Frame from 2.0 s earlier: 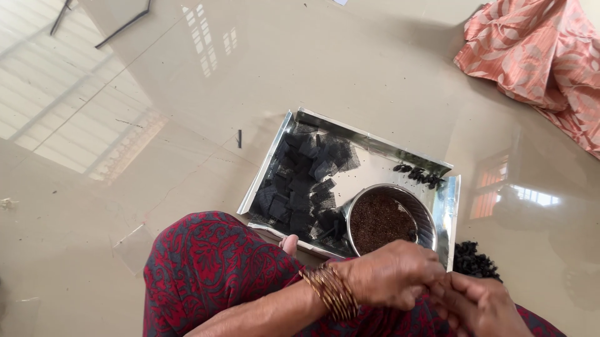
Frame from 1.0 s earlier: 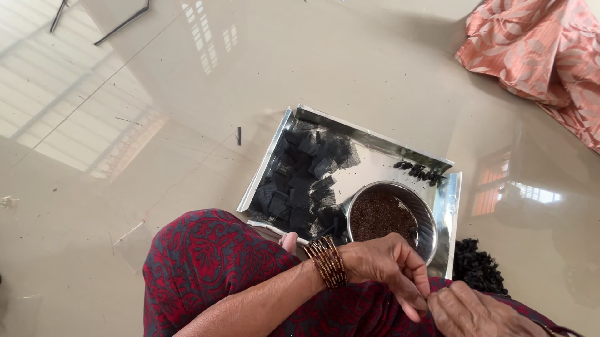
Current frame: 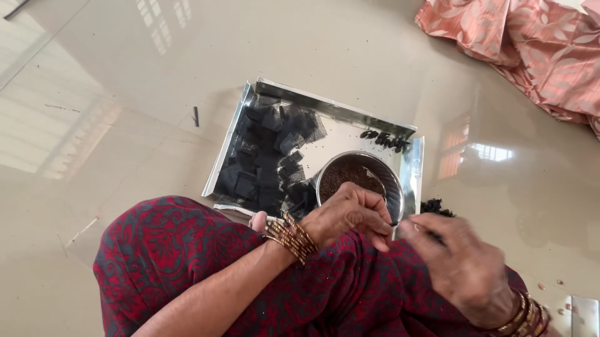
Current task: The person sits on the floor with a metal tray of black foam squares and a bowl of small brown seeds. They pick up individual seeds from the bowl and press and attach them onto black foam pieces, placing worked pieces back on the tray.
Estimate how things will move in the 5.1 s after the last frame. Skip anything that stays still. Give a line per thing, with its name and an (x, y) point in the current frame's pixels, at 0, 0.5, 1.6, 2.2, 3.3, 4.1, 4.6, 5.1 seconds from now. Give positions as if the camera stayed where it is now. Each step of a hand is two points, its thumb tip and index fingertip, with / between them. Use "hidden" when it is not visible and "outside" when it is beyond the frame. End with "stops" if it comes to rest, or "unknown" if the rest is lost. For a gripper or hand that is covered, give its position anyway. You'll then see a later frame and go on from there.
small black mesh seed bundle: (395, 227) hidden hidden (390, 255) (365, 142) (357, 141) (357, 141) (362, 145)
left hand: (388, 226)/(387, 230) (383, 258)/(385, 260) (379, 273)/(381, 272) (377, 256)/(382, 250) (304, 155)/(307, 155) (316, 150)/(315, 150) (310, 152)/(309, 144) (312, 145)/(308, 139)
right hand: (436, 236)/(421, 215) (426, 296)/(399, 259) (413, 310)/(395, 275) (398, 270)/(394, 259) (373, 139)/(373, 143) (388, 153)/(390, 166) (377, 186)/(377, 191) (350, 143)/(356, 143)

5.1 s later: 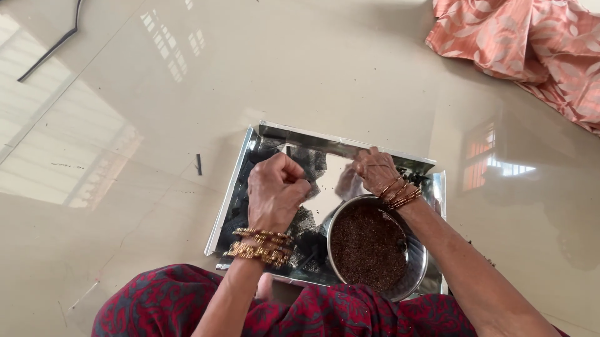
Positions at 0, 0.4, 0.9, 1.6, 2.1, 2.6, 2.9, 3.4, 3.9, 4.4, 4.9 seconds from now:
black mesh square: (307, 185) (315, 191) (330, 179) (336, 202) (337, 211) (357, 222) (350, 226) (354, 223) (359, 221) (365, 231) (365, 236)
left hand: (304, 184)/(299, 177) (310, 191)/(325, 176) (331, 191)/(326, 178) (336, 206)/(340, 201) (332, 196)/(341, 204) (356, 223)/(364, 221) (355, 222)/(357, 224) (350, 231)/(353, 227) (345, 222)/(353, 221) (351, 221)/(353, 228) (358, 229)/(356, 232)
right hand: (352, 168)/(358, 168) (377, 158)/(379, 160) (364, 171)/(366, 170) (359, 266)/(360, 263) (373, 247)/(372, 246) (369, 226)/(361, 221) (360, 238)/(359, 225) (368, 230)/(357, 218) (390, 234)/(379, 236) (383, 234)/(382, 240) (377, 239)/(374, 238)

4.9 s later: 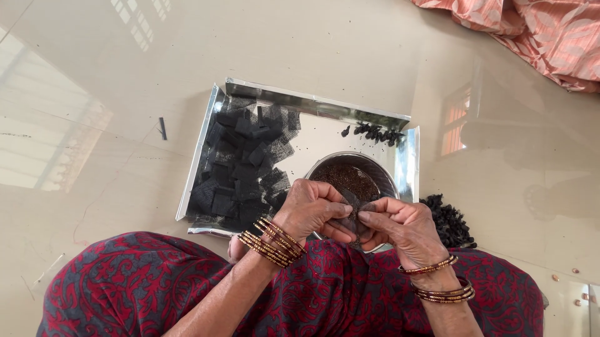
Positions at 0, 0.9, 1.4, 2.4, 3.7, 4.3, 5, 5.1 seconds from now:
black mesh square: (354, 213) (356, 211) (358, 210) (357, 212) (368, 213) (370, 211) (380, 205) (379, 205)
left hand: (347, 206)/(345, 210) (340, 201)/(346, 204) (345, 200)/(345, 204) (348, 202)/(348, 202) (344, 210)/(356, 204) (351, 222)/(363, 201) (364, 212)/(362, 205) (364, 211)/(361, 205)
right hand: (367, 216)/(364, 215) (374, 213)/(365, 202) (376, 209)/(365, 203) (370, 212)/(367, 209) (388, 225)/(380, 212) (384, 226)/(381, 210) (397, 214)/(396, 207) (396, 214)/(397, 209)

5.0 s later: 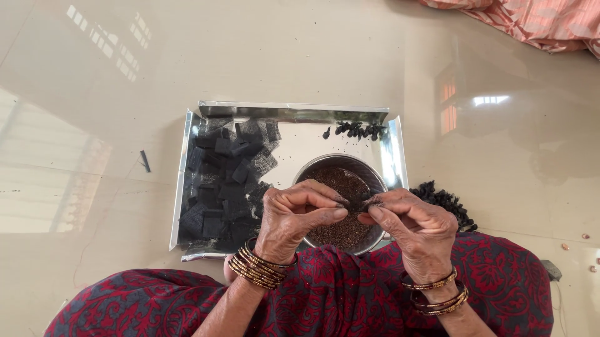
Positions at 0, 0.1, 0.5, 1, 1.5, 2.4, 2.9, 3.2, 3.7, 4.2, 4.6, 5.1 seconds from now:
black mesh square: (356, 205) (356, 205) (355, 207) (355, 209) (335, 214) (330, 214) (334, 218) (350, 205) (354, 204) (354, 198) (354, 232) (361, 248)
left hand: (340, 215)/(337, 207) (340, 214)/(336, 208) (339, 213)/(330, 208) (341, 218)/(331, 215) (326, 215)/(332, 212) (326, 214)/(323, 206) (318, 196)/(321, 195) (339, 199)/(347, 198) (344, 210)/(347, 203) (343, 207)/(346, 201) (343, 225)/(341, 217) (348, 250)/(352, 242)
right hand: (375, 211)/(373, 205) (375, 211)/(375, 207) (368, 218)/(374, 213) (373, 212)/(377, 203) (343, 218)/(342, 214) (328, 228)/(328, 218) (337, 221)/(336, 215) (351, 209)/(347, 203) (361, 200)/(360, 196) (363, 196)/(361, 194) (374, 243)/(339, 210) (397, 271)/(367, 236)

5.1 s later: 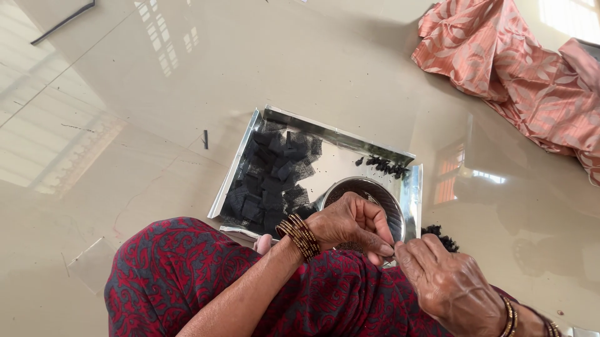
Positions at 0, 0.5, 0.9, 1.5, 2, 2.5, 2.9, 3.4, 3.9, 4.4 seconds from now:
black mesh square: (393, 251) (404, 255) (408, 258) (401, 272) hidden hidden hidden hidden hidden hidden
left hand: (385, 248)/(387, 243) (400, 256)/(397, 253) (398, 265)/(394, 261) (394, 277)/(394, 272) (409, 293)/(418, 275) (395, 283)/(397, 284) (397, 296)/(404, 290) (391, 299)/(404, 283) (392, 281)/(396, 286) (397, 303)/(401, 303)
right hand: (417, 278)/(398, 242) (410, 250)/(414, 261) (414, 256)/(410, 273) (424, 288)/(408, 261) (429, 268)/(415, 274) (428, 305)/(409, 269) (417, 297)/(407, 280) (420, 283)/(419, 300) (429, 308)/(409, 275) (419, 319)/(412, 301)

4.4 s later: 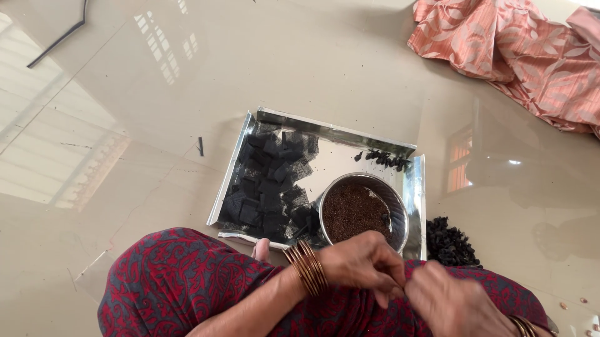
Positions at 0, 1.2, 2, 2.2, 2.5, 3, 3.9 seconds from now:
left hand: (399, 297)/(403, 296) (393, 288)/(397, 282) (358, 255)/(364, 239) (360, 238)/(361, 229) (355, 206)/(358, 202) (310, 184)/(306, 174) (306, 161)/(306, 174)
right hand: (424, 311)/(417, 294) (413, 288)/(412, 281) (375, 239)/(373, 246) (373, 229)/(367, 229) (373, 189)/(371, 198) (367, 150)/(369, 156) (363, 190)/(358, 196)

